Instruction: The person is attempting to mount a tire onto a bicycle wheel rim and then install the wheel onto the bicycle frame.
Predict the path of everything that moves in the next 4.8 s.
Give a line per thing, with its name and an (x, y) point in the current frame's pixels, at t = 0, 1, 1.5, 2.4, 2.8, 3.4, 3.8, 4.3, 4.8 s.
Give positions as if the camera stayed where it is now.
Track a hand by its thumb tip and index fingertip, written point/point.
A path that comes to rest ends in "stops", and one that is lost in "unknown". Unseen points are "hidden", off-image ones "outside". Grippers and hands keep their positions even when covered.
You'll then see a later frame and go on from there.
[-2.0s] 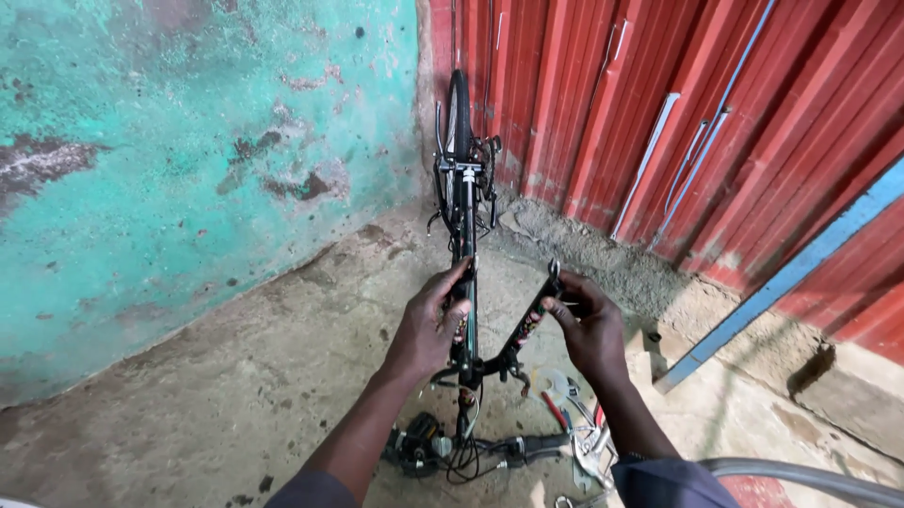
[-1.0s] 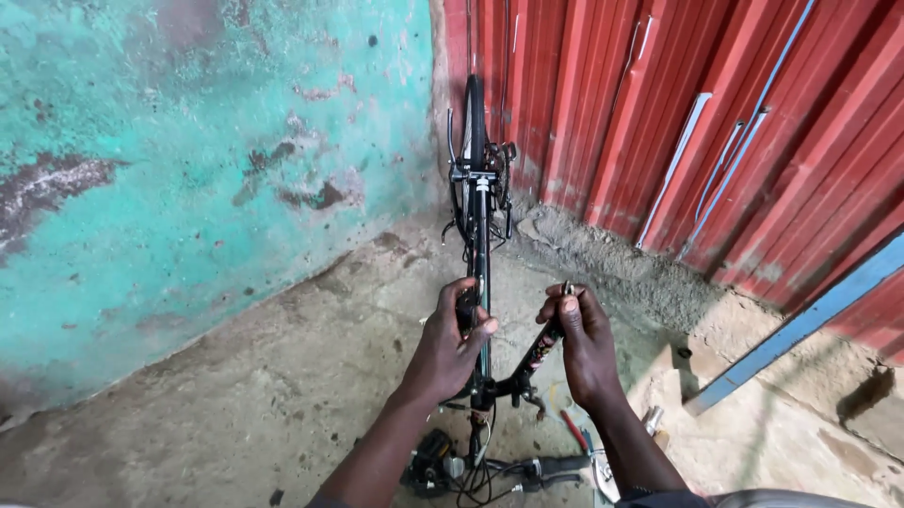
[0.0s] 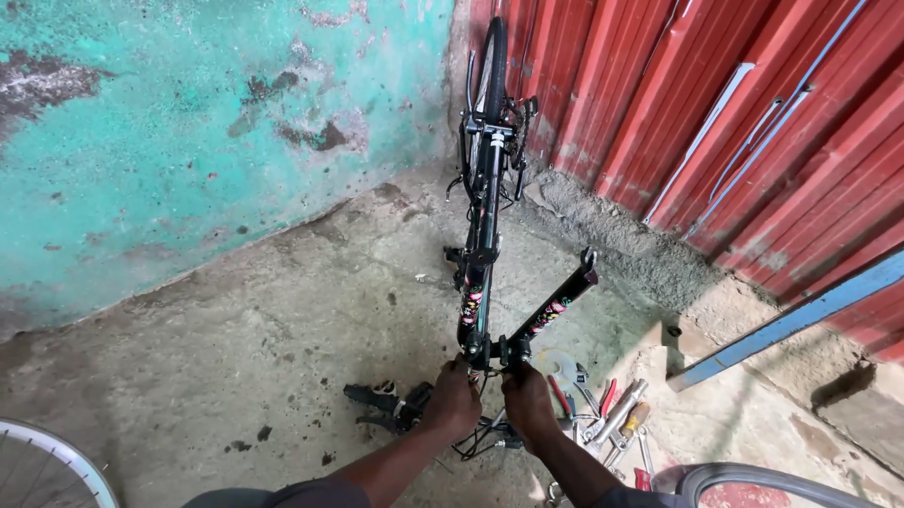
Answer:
left hand: (464, 391)/(470, 367) (423, 362)/(415, 355) (432, 387)/(415, 384) (446, 437)/(431, 437) (442, 439)/(438, 443) (426, 427)/(431, 429) (425, 424)/(429, 425) (427, 425)/(431, 424) (423, 432)/(430, 429)
right hand: (509, 381)/(505, 387) (495, 392)/(489, 386) (496, 389)/(483, 390) (527, 411)/(537, 401) (541, 431)/(550, 431) (550, 448)/(557, 445) (550, 432)/(557, 454) (557, 424)/(557, 436) (559, 428)/(558, 441)

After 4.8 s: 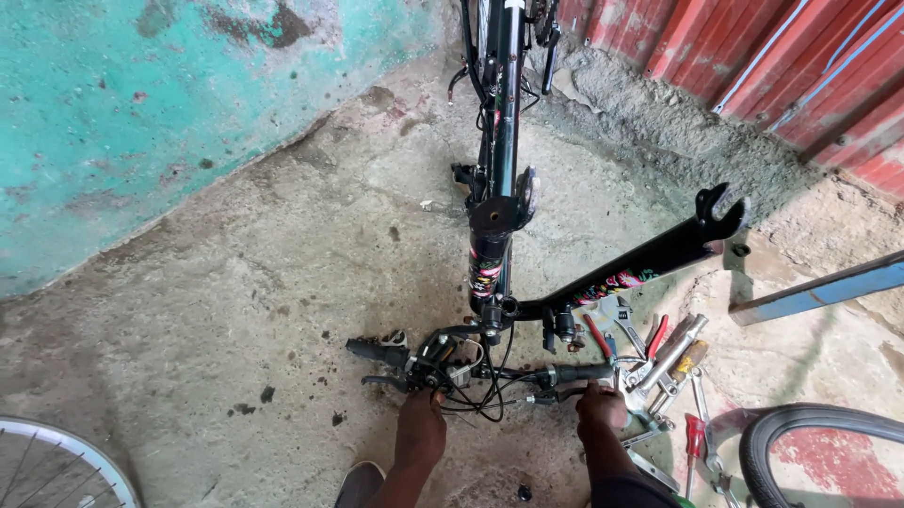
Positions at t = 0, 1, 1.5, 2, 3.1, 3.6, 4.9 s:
left hand: (434, 405)/(442, 400) (435, 403)/(444, 400) (441, 400)/(446, 403) (401, 343)/(383, 341) (498, 306)/(479, 225) (221, 197)/(269, 179) (430, 252)/(428, 192)
right hand: (595, 380)/(594, 395) (573, 386)/(578, 385) (575, 384)/(576, 383) (677, 299)/(672, 302) (730, 259)/(683, 187) outside (867, 246)/(803, 224)

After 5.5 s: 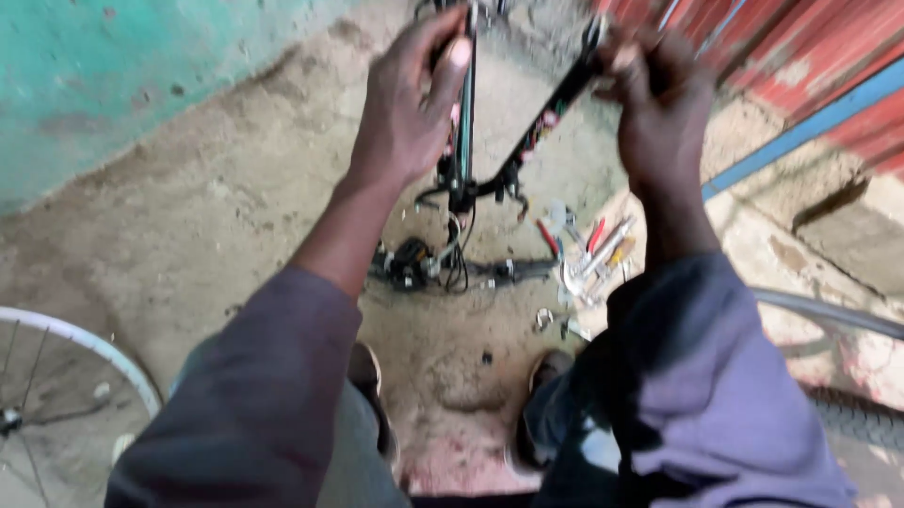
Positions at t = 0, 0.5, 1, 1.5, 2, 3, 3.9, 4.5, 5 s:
black bicycle tire: (833, 360) (833, 360) (833, 360) outside outside (529, 305) (124, 278) (286, 202) (311, 202)
left hand: (461, 55)/(460, 18) (629, 173)/(642, 133) (520, 108)/(534, 85) (463, 104)/(480, 89) (569, 213)/(569, 156) (468, 316)/(465, 293) (67, 160)/(12, 175) (173, 96)/(226, 137) (261, 118)/(295, 155)
right hand: (621, 54)/(614, 41) (718, 119)/(703, 109) outside (872, 358)/outside outside (593, 265)/(574, 232) (391, 311)/(377, 317) (394, 213)/(379, 224) (388, 245)/(382, 252)

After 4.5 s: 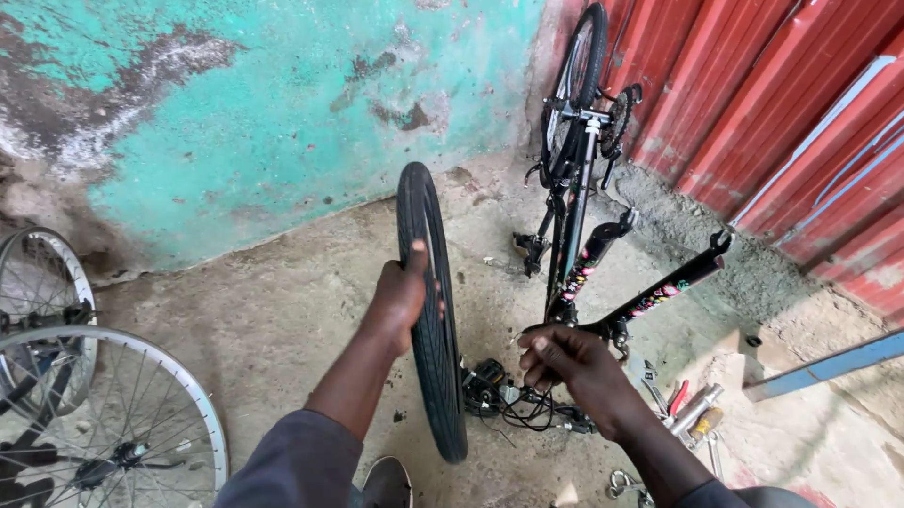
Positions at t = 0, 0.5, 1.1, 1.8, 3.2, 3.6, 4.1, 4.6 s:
black bicycle tire: (431, 310) (454, 315) (491, 338) (511, 340) stops
left hand: (410, 232)/(425, 261) (461, 254)/(471, 282) (491, 278)/(504, 309) (517, 291)/(530, 335) stops
right hand: (538, 341)/(520, 347) (525, 367)/(515, 372) (524, 348)/(509, 329) (532, 346)/(541, 346) (538, 319)/(520, 356) (543, 317)/(521, 340) (545, 318)/(527, 329) (537, 332)/(528, 322)

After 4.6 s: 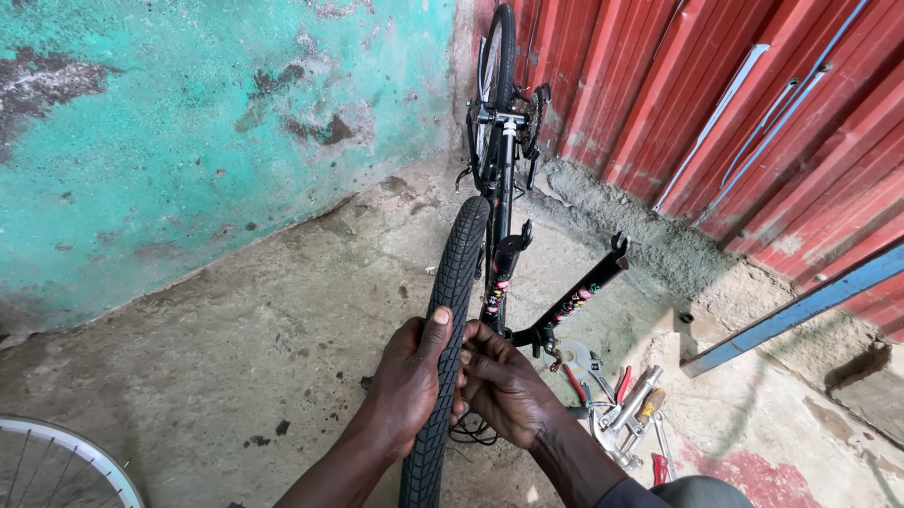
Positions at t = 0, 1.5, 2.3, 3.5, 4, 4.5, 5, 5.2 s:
black bicycle tire: (444, 353) (389, 337) (421, 343) (253, 326) (212, 375) (304, 322) (429, 342) (443, 332)
silver spoked wheel rim: (54, 473) (54, 473) (54, 473) (54, 473) (54, 473) outside (211, 311) (286, 317)
left hand: (440, 308)/(458, 345) (387, 293)/(405, 315) (430, 305)/(446, 327) (178, 413)/(167, 388) outside (176, 446)/(153, 447) (275, 270)/(267, 279) (277, 225)/(315, 237)
right hand: (463, 347)/(455, 336) (596, 329)/(585, 327) (551, 364)/(566, 382) (236, 349)/(256, 327) (219, 377)/(224, 365) (327, 305)/(343, 301) (431, 341)/(437, 322) (451, 319)/(457, 310)

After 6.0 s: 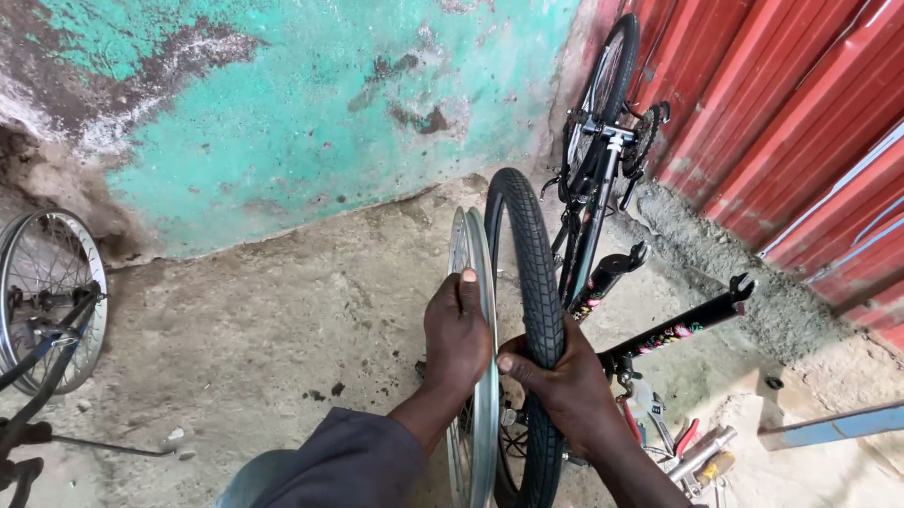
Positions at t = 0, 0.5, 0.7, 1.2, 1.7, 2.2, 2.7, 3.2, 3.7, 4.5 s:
black bicycle tire: (527, 339) (540, 306) (547, 308) (527, 301) (541, 314) (545, 317) (534, 318) (533, 316) (530, 318) (533, 324)
silver spoked wheel rim: (473, 360) (488, 325) (502, 344) (484, 327) (482, 330) (488, 337) (485, 337) (493, 333) (491, 334) (493, 344)
left hand: (470, 276)/(479, 306) (498, 339)/(501, 383) (482, 302)/(475, 332) (490, 284)/(508, 315) (503, 296)/(522, 319) (512, 310)/(548, 320) (520, 308)/(543, 331) (531, 310)/(563, 323) (529, 311)/(560, 324) (546, 318)/(566, 326)
right hand: (504, 364)/(525, 335) (531, 328)/(540, 310) (529, 343)/(544, 311) (529, 333)/(537, 313) (546, 328)/(546, 319) (573, 318)/(612, 282) (575, 311)/(606, 280) (573, 313)/(598, 280) (571, 319)/(593, 287) (570, 313)/(602, 283)

